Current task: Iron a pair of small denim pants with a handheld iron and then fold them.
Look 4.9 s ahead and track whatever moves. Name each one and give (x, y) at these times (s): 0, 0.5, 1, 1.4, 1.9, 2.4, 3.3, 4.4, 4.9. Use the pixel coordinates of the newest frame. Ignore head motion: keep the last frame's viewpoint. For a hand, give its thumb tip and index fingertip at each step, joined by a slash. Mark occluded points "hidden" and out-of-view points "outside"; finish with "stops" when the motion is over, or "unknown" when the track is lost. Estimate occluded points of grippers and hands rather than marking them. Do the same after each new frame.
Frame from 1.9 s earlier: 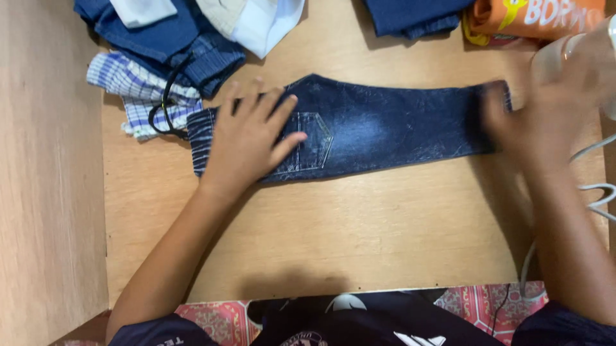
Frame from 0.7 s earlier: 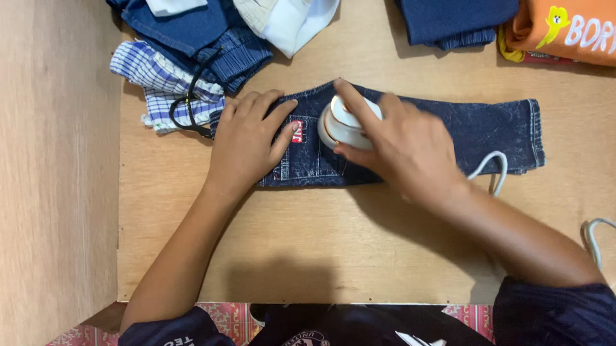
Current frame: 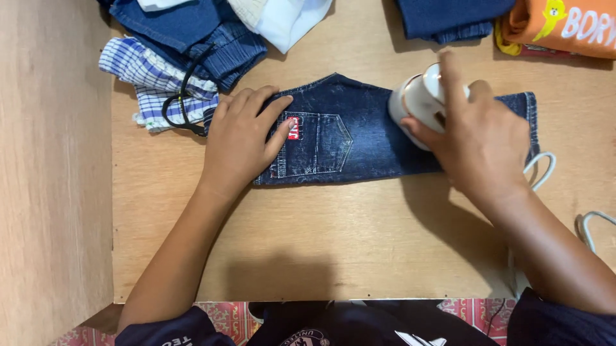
white handheld iron: (431, 106) (479, 109) (503, 110) (408, 122) (454, 121) (511, 118) (506, 88) (434, 85) (327, 108)
left hand: (290, 123)/(287, 99) (293, 122)/(287, 97) (291, 122)/(286, 97) (289, 121)/(284, 98) (289, 122)/(282, 95) (290, 121)/(283, 95) (287, 119)/(280, 94) (268, 110)/(265, 87) (269, 114)/(264, 100)
right hand: (404, 127)/(445, 52) (456, 124)/(511, 55) (471, 127)/(535, 56) (391, 145)/(403, 75) (439, 143)/(464, 72) (485, 130)/(546, 65) (480, 96)/(537, 28) (411, 110)/(453, 26) (310, 137)/(312, 62)

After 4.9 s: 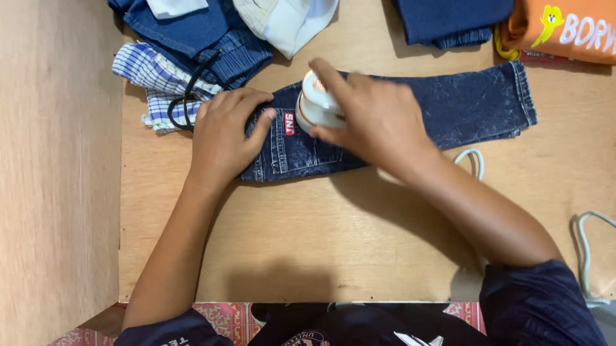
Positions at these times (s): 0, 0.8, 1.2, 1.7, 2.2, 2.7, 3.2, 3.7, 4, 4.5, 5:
white handheld iron: (329, 106) (328, 131) (328, 132) (307, 110) (314, 107) (313, 108) (317, 140) (295, 99) (268, 117) (268, 115) (272, 142)
left hand: (273, 112)/(268, 99) (274, 112)/(277, 102) (250, 98)/(254, 95) (232, 85)/(255, 96) (242, 89)/(256, 96) (245, 90)/(259, 99) (244, 91)/(257, 99) (223, 84)/(251, 85) (194, 82)/(228, 58) stops
right hand: (312, 135)/(315, 62) (324, 165)/(304, 102) (326, 167)/(304, 98) (298, 138)/(304, 66) (300, 94)/(300, 47) (301, 92)/(299, 48) (306, 129)/(303, 87) (280, 85)/(275, 38) (248, 106)/(241, 56) (251, 104)/(246, 53) (253, 134)/(243, 78)

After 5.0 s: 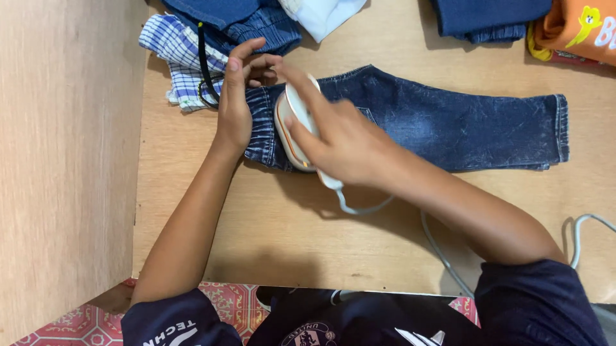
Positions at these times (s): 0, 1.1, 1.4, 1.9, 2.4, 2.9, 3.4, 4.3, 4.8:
white handheld iron: (306, 128) (317, 137) (317, 92) (337, 131) (366, 123) (398, 121) (446, 127) (572, 109) outside
left hand: (231, 61)/(263, 42) (254, 62)/(272, 50) (260, 64)/(273, 52) (268, 67)/(276, 55) (279, 76)/(279, 62) (285, 90)/(283, 75) (288, 91)/(289, 78) (270, 86)/(270, 68) (276, 86)/(278, 69)
right hand: (289, 118)/(282, 59) (310, 132)/(308, 66) (314, 91)/(297, 20) (335, 165)/(314, 75) (371, 151)/(353, 73) (395, 148)/(394, 74) (445, 155)/(451, 82) unknown

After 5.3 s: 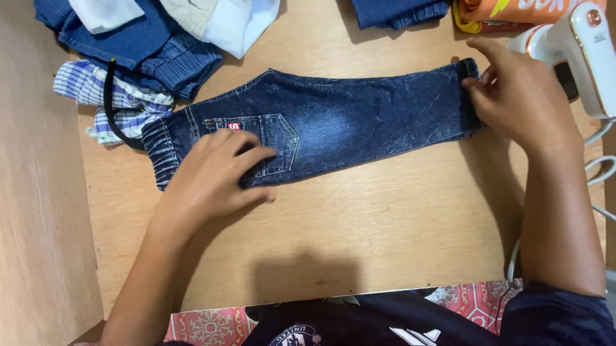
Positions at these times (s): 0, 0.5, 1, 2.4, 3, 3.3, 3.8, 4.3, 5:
small dark denim pants with red label: (316, 125) (312, 129) (307, 128) (292, 129) (273, 127) (261, 127) (246, 129) stops
left hand: (275, 198)/(272, 153) (187, 185)/(190, 158) (188, 187)/(188, 156) (370, 142)/(376, 113) (352, 118)/(330, 50) (326, 122)/(324, 56) (300, 128)/(292, 76) (283, 152)/(274, 106) (278, 144)/(267, 95)
right hand: (467, 85)/(471, 42) (463, 94)/(458, 66) (456, 98)/(462, 59) (446, 97)/(410, 56) (395, 95)/(386, 60) (375, 121)/(365, 75) (336, 165)/(341, 116) (345, 165)/(308, 145) (322, 187)/(308, 144)

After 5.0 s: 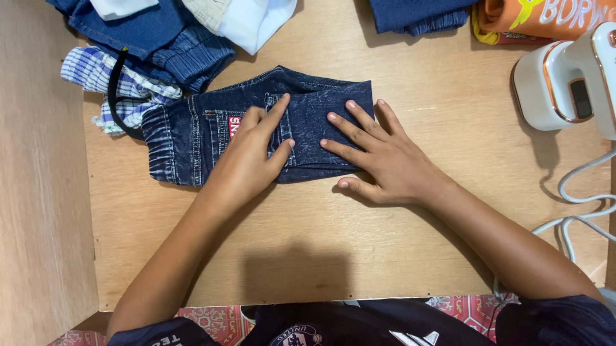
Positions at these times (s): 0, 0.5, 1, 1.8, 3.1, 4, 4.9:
small dark denim pants with red label: (262, 130) (260, 131) (262, 130) (279, 135) (312, 125) (284, 106) (290, 113)
left hand: (293, 143)/(285, 93) (286, 148)/(277, 98) (324, 155)/(332, 119) (339, 167)/(343, 130) (344, 126)/(317, 41) (251, 136)/(263, 118) (300, 128)/(300, 89)
right hand: (335, 189)/(322, 145) (349, 175)/(330, 145) (355, 156)/(335, 132) (379, 130)/(371, 116) (387, 68)/(371, 61) (313, 168)/(280, 135) (323, 174)/(294, 127)

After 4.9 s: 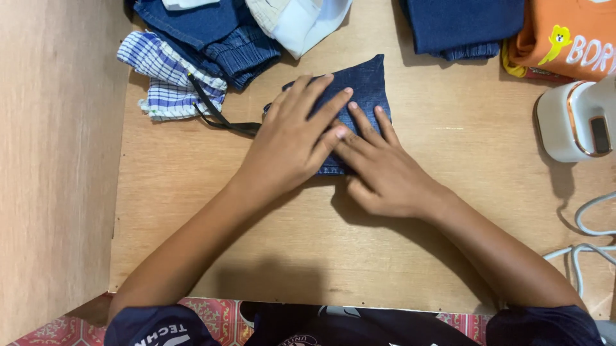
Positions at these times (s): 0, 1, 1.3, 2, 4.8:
left hand: (343, 132)/(346, 96) (334, 157)/(348, 122) (336, 155)/(348, 120) (353, 169)/(374, 147) (362, 191)/(374, 175)
right hand: (354, 180)/(332, 132) (355, 132)/(348, 91) (362, 128)/(365, 87) (387, 100)/(400, 80) unknown

